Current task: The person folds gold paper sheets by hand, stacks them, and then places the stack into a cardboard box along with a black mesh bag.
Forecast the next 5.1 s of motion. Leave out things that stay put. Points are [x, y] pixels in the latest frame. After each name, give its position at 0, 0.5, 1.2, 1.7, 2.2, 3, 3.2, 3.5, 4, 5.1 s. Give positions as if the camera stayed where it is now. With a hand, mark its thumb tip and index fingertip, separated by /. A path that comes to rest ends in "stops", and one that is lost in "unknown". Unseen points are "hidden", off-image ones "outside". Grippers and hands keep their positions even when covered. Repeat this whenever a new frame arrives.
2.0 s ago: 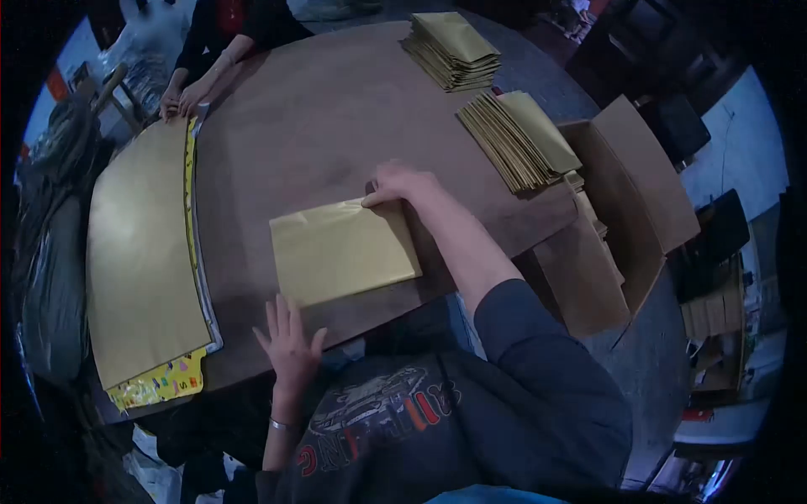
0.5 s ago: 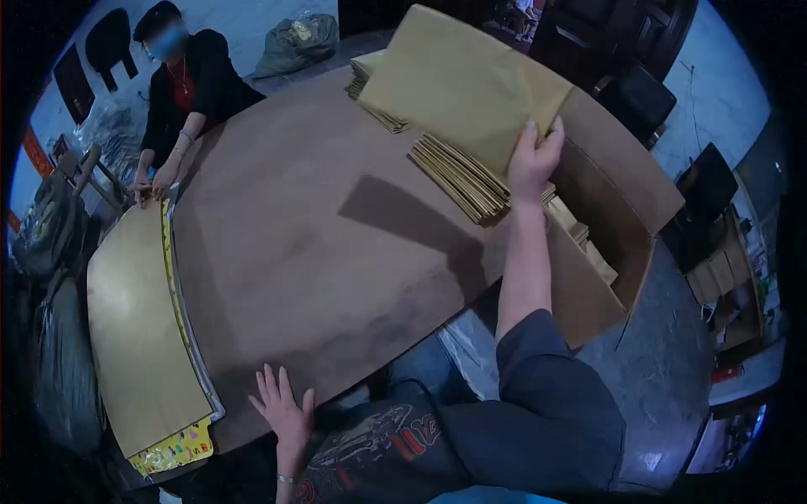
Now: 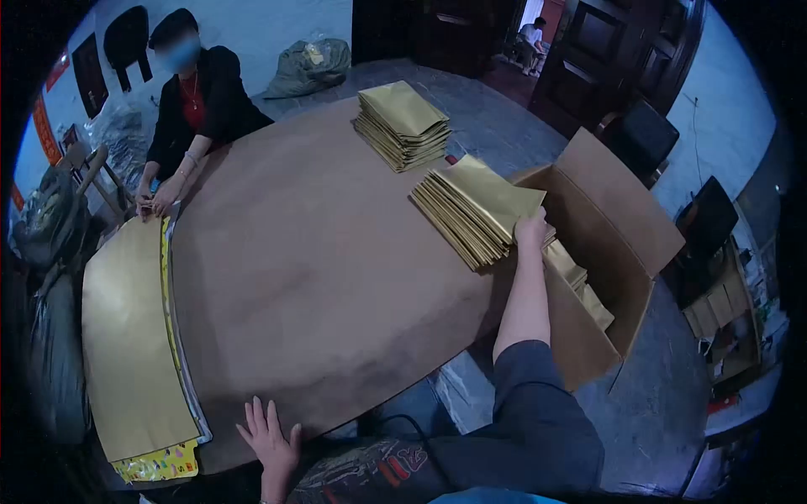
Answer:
left hand: [297, 429]/[268, 405] [293, 427]/[266, 404] [163, 436]/[160, 435] [190, 434]/[167, 423] [192, 436]/[165, 423] [191, 434]/[174, 428] [193, 433]/[175, 427] [181, 425]/[171, 425] [189, 436]/[170, 428] [191, 434]/[173, 429]
right hand: [526, 212]/[539, 207] [525, 213]/[546, 213] [323, 312]/[322, 300] [348, 202]/[363, 177] [269, 337]/[271, 333] [274, 334]/[274, 328] [277, 333]/[276, 327] [268, 341]/[268, 334] [193, 400]/[173, 398] [191, 412]/[171, 411]

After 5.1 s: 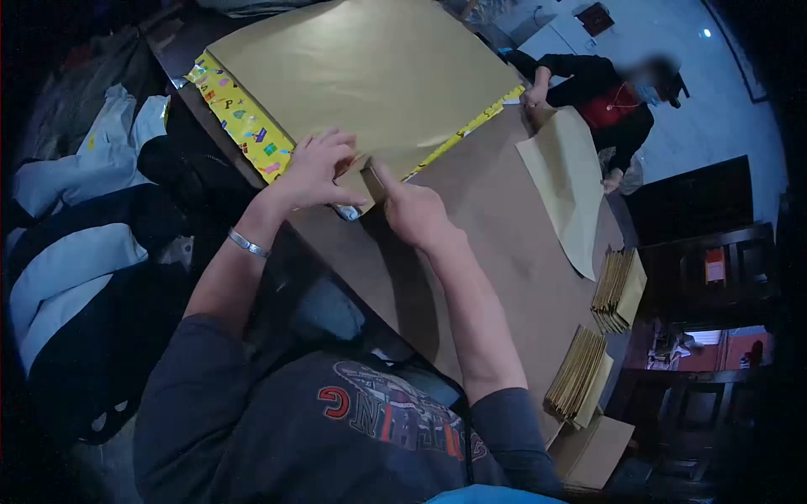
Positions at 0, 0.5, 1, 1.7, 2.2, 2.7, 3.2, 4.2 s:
large gold paper sheet: [363, 78] [365, 78] [366, 74] [392, 69] [384, 206] [381, 225] [392, 222] [485, 240]
left hand: [359, 201]/[345, 166] [361, 187]/[345, 166] [360, 170]/[356, 144] [382, 149]/[397, 139] [423, 358]/[436, 351] [320, 93]/[305, 68] [321, 87]/[302, 94] outside/[349, 7]
right hand: [394, 199]/[379, 167] [392, 202]/[374, 167] [400, 201]/[388, 170] [465, 203]/[471, 185] [500, 211]/[490, 222] [491, 222]/[484, 225] [513, 230]/[501, 237] [598, 318]/[580, 316]

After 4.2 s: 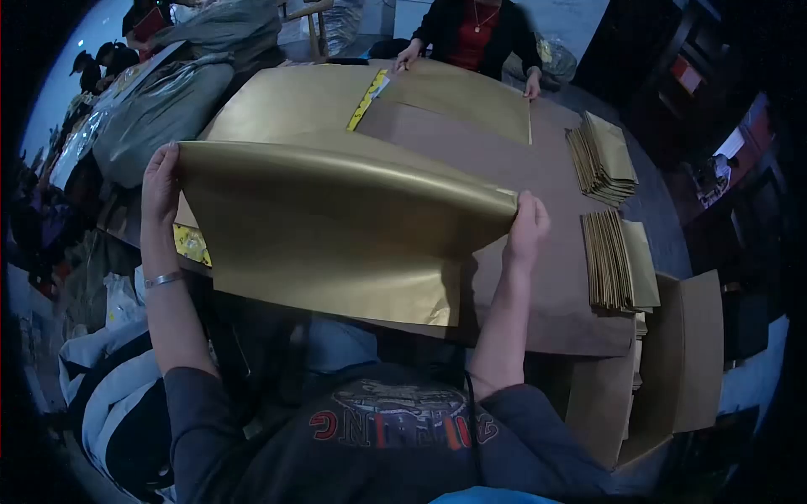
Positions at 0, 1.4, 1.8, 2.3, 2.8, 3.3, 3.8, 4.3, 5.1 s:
large gold paper sheet: [347, 208] [447, 257] [444, 253] [441, 259] [441, 257] [439, 256] stops
left hand: [170, 147]/[180, 147] [370, 159]/[373, 167] [368, 158]/[368, 166] [365, 157]/[365, 166] [363, 156]/[363, 164] [365, 195]/[348, 201] [359, 198]/[351, 199] [357, 204]/[350, 205] [353, 210]/[344, 207]
right hand: [530, 190]/[513, 203] [562, 210]/[563, 224] [551, 213]/[556, 221] [547, 197]/[552, 204] [555, 215]/[557, 220] [556, 238]/[557, 244] [559, 243]/[560, 248] [560, 253]/[562, 258] [559, 259]/[558, 266]

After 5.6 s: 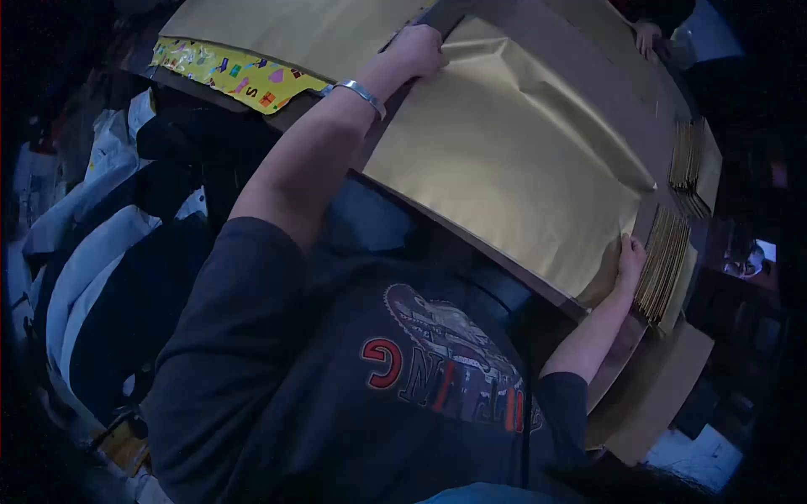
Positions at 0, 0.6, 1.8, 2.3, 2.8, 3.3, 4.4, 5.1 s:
large gold paper sheet: [514, 164] [524, 185] [514, 181] [515, 182] [514, 183] [505, 176] [511, 175] [532, 174]
left hand: [443, 61]/[432, 52] [436, 56]/[421, 45] [435, 57]/[423, 44] [436, 55]/[424, 42] [440, 58]/[418, 52] [445, 59]/[429, 51] [443, 55]/[435, 49] [527, 198]/[541, 174]
right hand: [623, 233]/[620, 237] [618, 238]/[619, 240] [615, 233]/[622, 234] [621, 234]/[625, 233] [618, 234]/[622, 234] [615, 234]/[623, 234] [616, 235]/[624, 234] [616, 222]/[629, 222]

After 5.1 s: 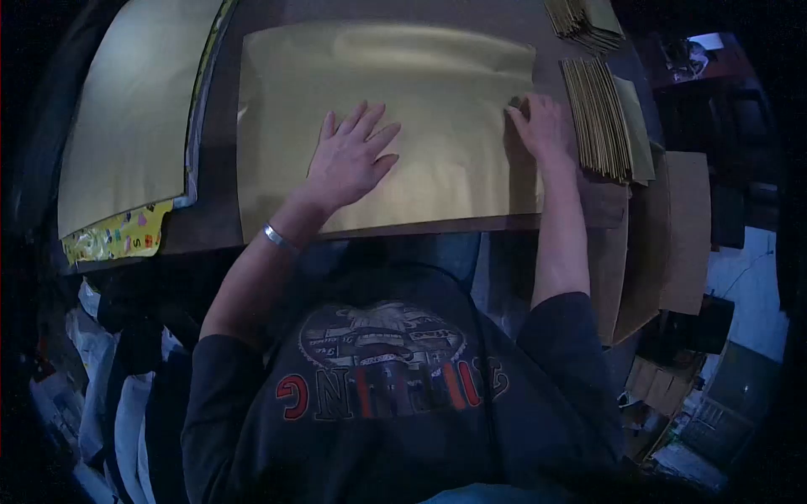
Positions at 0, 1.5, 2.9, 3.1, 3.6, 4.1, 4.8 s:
large gold paper sheet: [391, 129] [379, 108] [378, 114] [376, 121] [381, 116] stops
left hand: [391, 158]/[392, 126] [372, 160]/[383, 127] [421, 137]/[422, 98] [472, 81]/[469, 49] [353, 45]/[334, 17] [315, 44]/[297, 20] [302, 32]/[283, 25]
right hand: [514, 109]/[529, 99] [268, 54]/[289, 22] [486, 37]/[508, 29] [487, 36]/[507, 27] unknown

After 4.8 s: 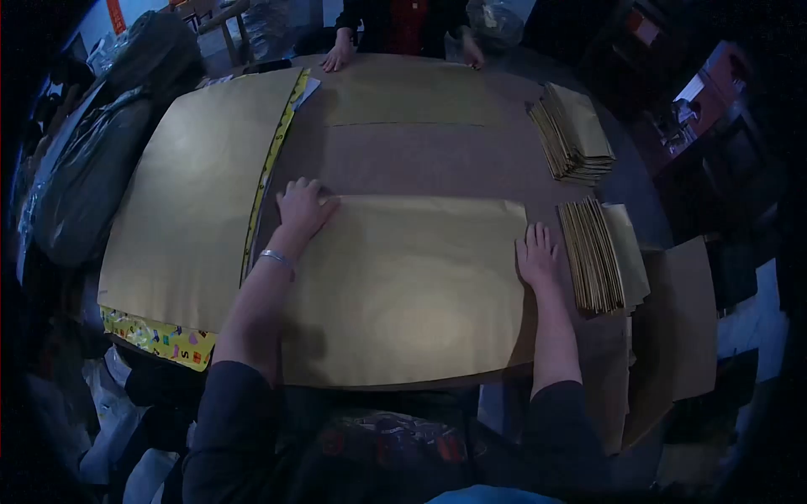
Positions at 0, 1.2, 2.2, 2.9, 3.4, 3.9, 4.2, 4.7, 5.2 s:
large gold paper sheet: [406, 287] [397, 309] [421, 322] [432, 299] stops
left hand: [336, 204]/[320, 192] [291, 251]/[299, 250] [308, 369]/[307, 357] [333, 337]/[323, 308] [333, 333]/[325, 311] [334, 325]/[326, 314] [336, 324]/[326, 313] [332, 348]/[327, 317] [335, 347]/[333, 329]
right hand: [521, 242]/[535, 225] [414, 378]/[410, 349] [514, 363]/[510, 357] [510, 315]/[519, 321] [520, 318]/[532, 309] [520, 314]/[530, 305] [520, 312]/[527, 304] [518, 311]/[523, 308] [517, 310]/[523, 311]

